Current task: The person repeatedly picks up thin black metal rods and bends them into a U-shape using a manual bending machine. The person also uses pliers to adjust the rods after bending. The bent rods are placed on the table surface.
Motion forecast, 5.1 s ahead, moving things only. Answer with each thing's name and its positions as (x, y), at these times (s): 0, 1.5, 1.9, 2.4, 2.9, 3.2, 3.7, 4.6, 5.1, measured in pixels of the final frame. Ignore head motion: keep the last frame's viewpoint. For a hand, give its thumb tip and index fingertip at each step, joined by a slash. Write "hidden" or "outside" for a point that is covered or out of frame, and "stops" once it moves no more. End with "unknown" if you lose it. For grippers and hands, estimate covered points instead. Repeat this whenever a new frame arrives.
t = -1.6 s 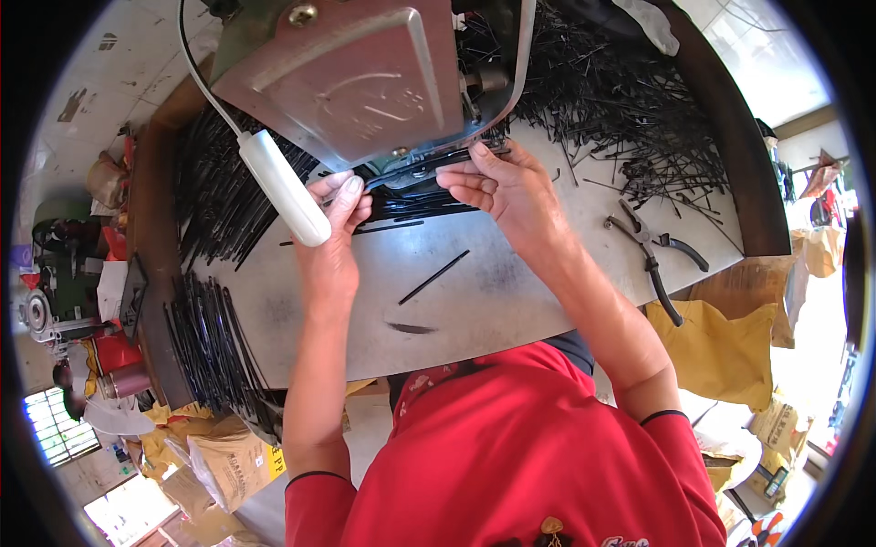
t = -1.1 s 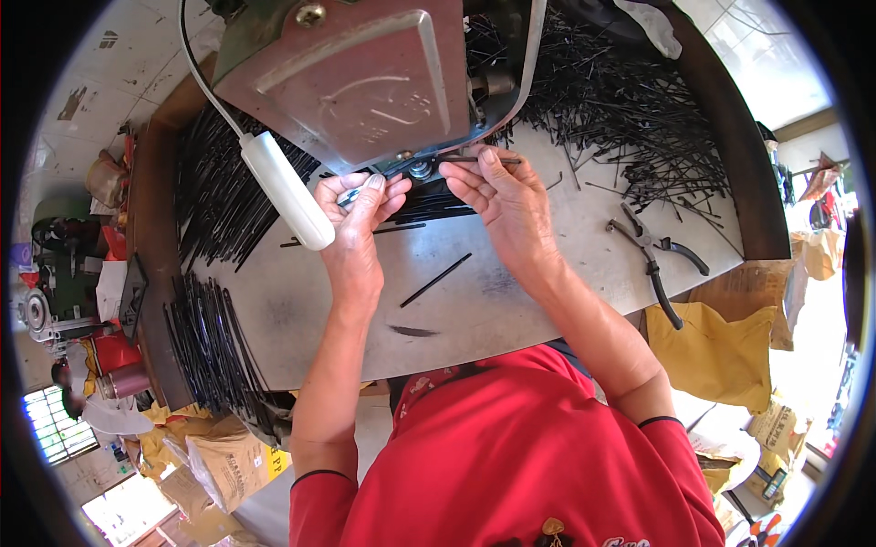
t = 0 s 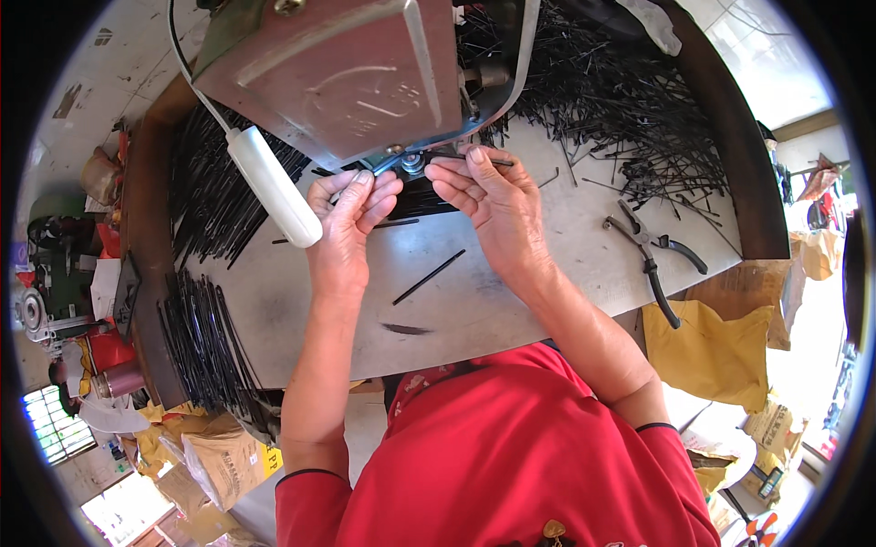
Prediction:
folding black metal rib assembly: (370, 175) (376, 267) (396, 253) (400, 249) (401, 250) (402, 252) (401, 250) (406, 254) (409, 254)
long thin black wire: hidden hidden (476, 204) (471, 264) (471, 268) (471, 269) (468, 256) stops
left hand: (361, 177)/(362, 176) (327, 194)/(334, 177) (388, 178)/(386, 172) (405, 170)/(402, 162) stops
right hand: (482, 150)/(470, 155) (657, 194)/(649, 185) (459, 192)/(467, 188) (432, 171)/(431, 183) (428, 173)/(423, 183) (427, 171)/(422, 182) stops

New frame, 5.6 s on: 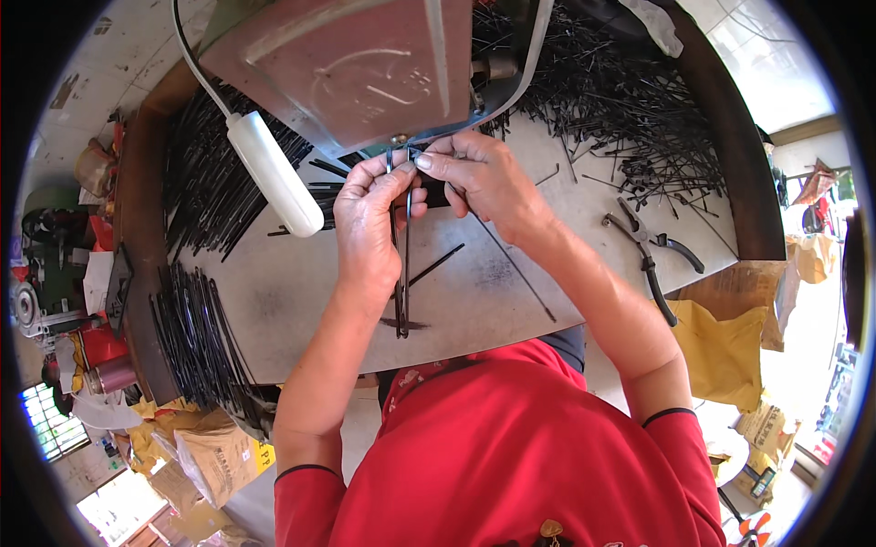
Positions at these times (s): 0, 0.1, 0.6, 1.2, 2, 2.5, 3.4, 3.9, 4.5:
folding black metal rib assembly: (405, 248) (411, 246) (433, 253) (436, 238) (347, 287) (227, 323) stops
thin hooked black wire: (543, 179) (543, 179) (543, 179) (543, 179) (543, 179) (528, 199) (459, 182) (457, 176) (450, 178)
left hand: (405, 163)/(400, 159) (408, 168)/(402, 165) (422, 179)/(406, 186) (415, 164)/(394, 172) (347, 205)/(325, 206) (363, 237)/(365, 224) (402, 172)/(398, 155) stops
right hand: (426, 156)/(428, 169) (426, 158)/(425, 172) (444, 182)/(433, 189) (436, 166)/(427, 178) (430, 217)/(417, 223) (559, 196)/(559, 193) (448, 190)/(453, 178) (447, 189)/(448, 176) (446, 190)/(446, 175)

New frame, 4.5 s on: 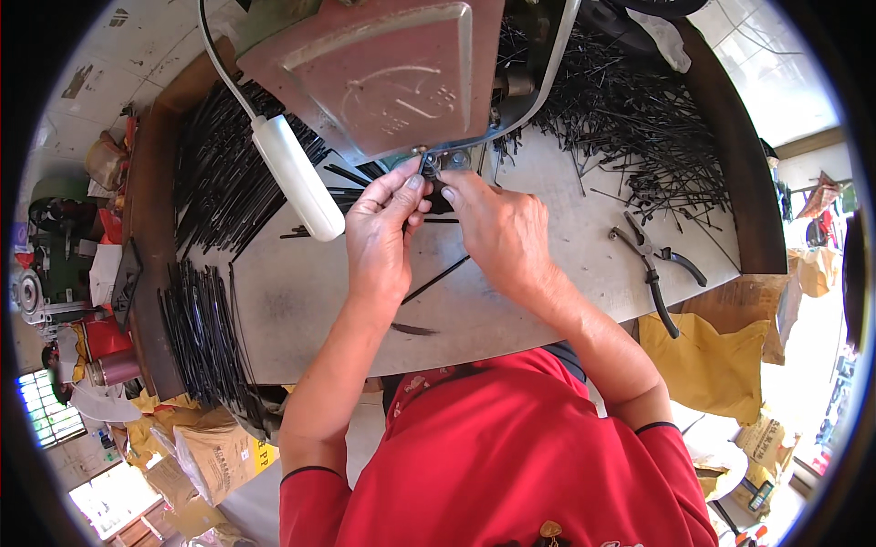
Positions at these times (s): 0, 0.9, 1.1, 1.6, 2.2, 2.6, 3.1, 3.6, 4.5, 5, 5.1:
short black metal strut: (412, 208) (415, 206) (415, 204) (416, 200) (415, 200) (420, 193) (459, 181) (510, 219) (502, 259) (495, 247) (480, 245)
thin hooked black wire: (465, 187) (464, 187) (465, 185) (456, 192) (458, 187) (459, 186) (447, 173) (463, 189) (492, 218) (488, 197) (477, 192)
folding black metal rib assembly: hidden hidden hidden hidden hidden hidden hidden hidden hidden (352, 272) (390, 295)
left hand: (418, 182)/(417, 163) (420, 181)/(421, 164) (419, 177)/(420, 160) (419, 188)/(419, 173) (418, 182)/(417, 167) (419, 182)/(421, 165) (422, 179)/(422, 168) (422, 205)/(419, 188) (288, 158)/(282, 145) (370, 203)/(366, 179) (416, 230)/(416, 206)
right hand: (460, 199)/(460, 184) (454, 198)/(456, 184) (451, 195)/(455, 179) (452, 207)/(453, 188) (451, 202)/(453, 184) (451, 195)/(453, 186) (465, 192)/(458, 182) (518, 213)/(511, 210) (490, 239)/(483, 239) (481, 215)/(469, 224) (469, 209)/(456, 221)

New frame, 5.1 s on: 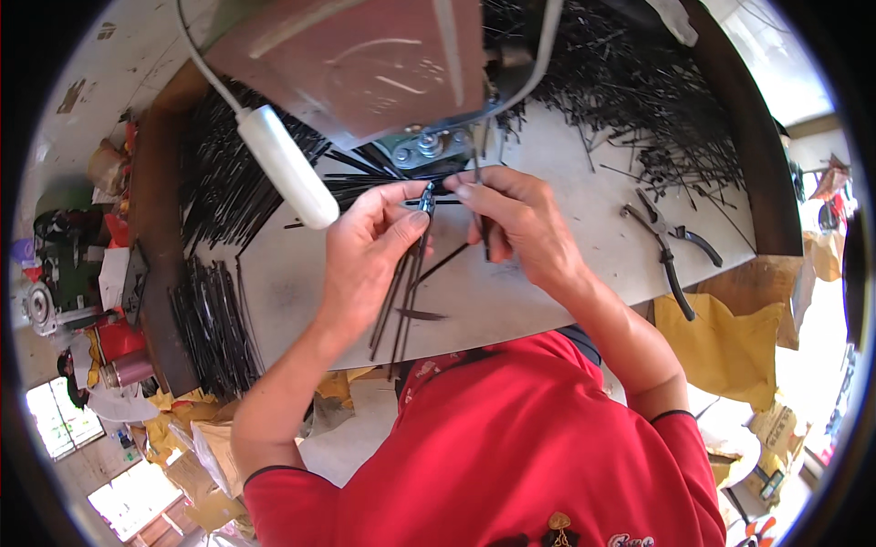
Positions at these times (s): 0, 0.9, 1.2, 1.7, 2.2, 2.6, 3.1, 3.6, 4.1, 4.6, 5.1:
short black metal strut: (485, 226) (477, 211) (473, 194) (461, 192) (459, 191) (466, 188) (444, 183) (496, 135) (492, 134) (492, 137) (478, 123)
folding black metal rib assembly: (394, 280) (375, 256) (416, 232) (412, 232) (417, 231) (400, 249) (433, 250) (409, 170) (375, 165) (379, 165) (387, 148)
long black metal rib: (409, 290) (455, 273) stops
left hand: (418, 212)/(417, 188) (382, 184)/(381, 162) (416, 158)/(414, 141) (415, 161)/(413, 144) (418, 160)/(417, 142) (414, 156)/(412, 149) (430, 212)/(423, 193) (377, 195)/(370, 178) (371, 160)/(361, 159) (377, 161)/(372, 163) (360, 155)/(347, 146)
right hand: (472, 189)/(460, 201) (463, 183)/(467, 190) (459, 164)/(456, 177) (444, 157)/(437, 168) (445, 157)/(439, 165) (444, 160)/(444, 168) (429, 178)/(430, 177) (490, 132)/(483, 140) (509, 123)/(488, 128) (507, 127)/(489, 131) (497, 103)/(487, 108)

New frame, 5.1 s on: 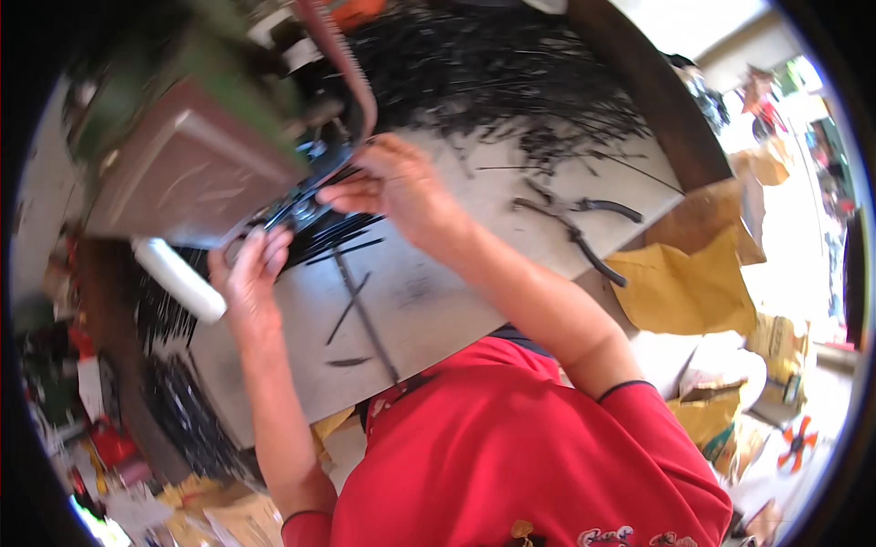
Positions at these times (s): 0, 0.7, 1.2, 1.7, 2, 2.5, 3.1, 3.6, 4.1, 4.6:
folding black metal rib assembly: (274, 219) (262, 314) (309, 299) (306, 293) (308, 292) (312, 291) (307, 295) (340, 294) (336, 282) (345, 276)
long thin black wire: hidden (586, 176) (376, 226) (387, 290) (385, 290) (386, 283) (397, 267) (404, 281) (399, 265) (398, 267)
left hand: (256, 231)/(245, 224) (203, 253)/(210, 242) (298, 227)/(296, 220) (300, 212)/(300, 205) (302, 213)/(303, 206) (300, 211)/(299, 206) (301, 212)/(302, 213) (320, 225)/(315, 233) (313, 216)/(304, 226) (317, 214)/(305, 226)
right hand: (356, 146)/(351, 153) (574, 181)/(561, 169) (361, 225)/(362, 215) (325, 207)/(328, 218) (323, 206)/(325, 216) (320, 208)/(320, 215) (317, 207)/(323, 218) (343, 226)/(336, 230) (336, 217)/(330, 226) (339, 215)/(329, 221)

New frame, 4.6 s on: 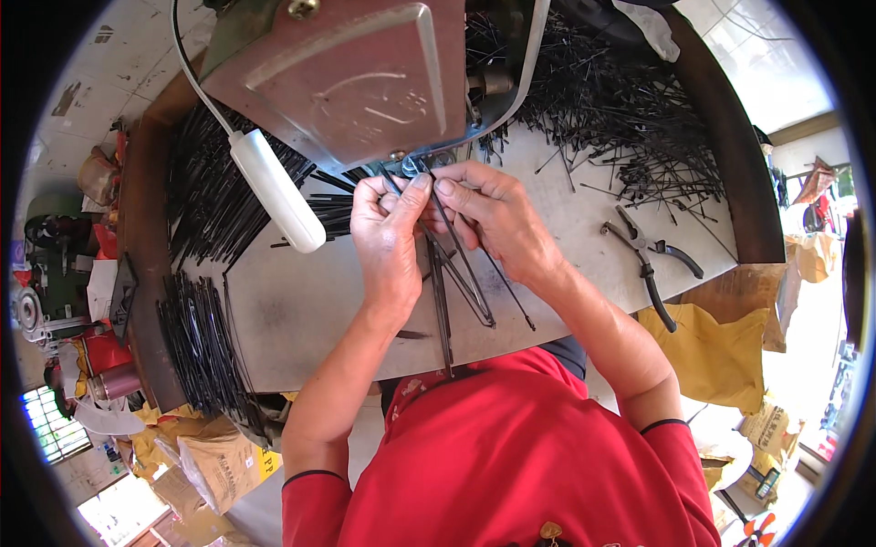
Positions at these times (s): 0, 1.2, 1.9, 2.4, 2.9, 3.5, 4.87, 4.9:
folding black metal rib assembly: (448, 249) (438, 245) (440, 249) (434, 252) (379, 296) (251, 320) stops
long thin black wire: (490, 256) (474, 256) (472, 264) (492, 255) hidden hidden hidden hidden
thin hooked black wire: hidden hidden hidden hidden (611, 194) (544, 165) (451, 190) (450, 188)
left hand: (424, 179)/(405, 187) (414, 181)/(404, 188) (418, 184)/(405, 191) (416, 178)/(398, 187) (366, 212)/(351, 211) (379, 251)/(379, 240) (380, 174)/(385, 167) (386, 176)/(388, 166)
right hand: (447, 187)/(432, 190) (435, 182)/(418, 186) (440, 189)/(426, 194) (436, 183)/(429, 198) (433, 226)/(419, 230) (570, 168)/(558, 156) (453, 199)/(456, 186) (451, 198)/(452, 185)

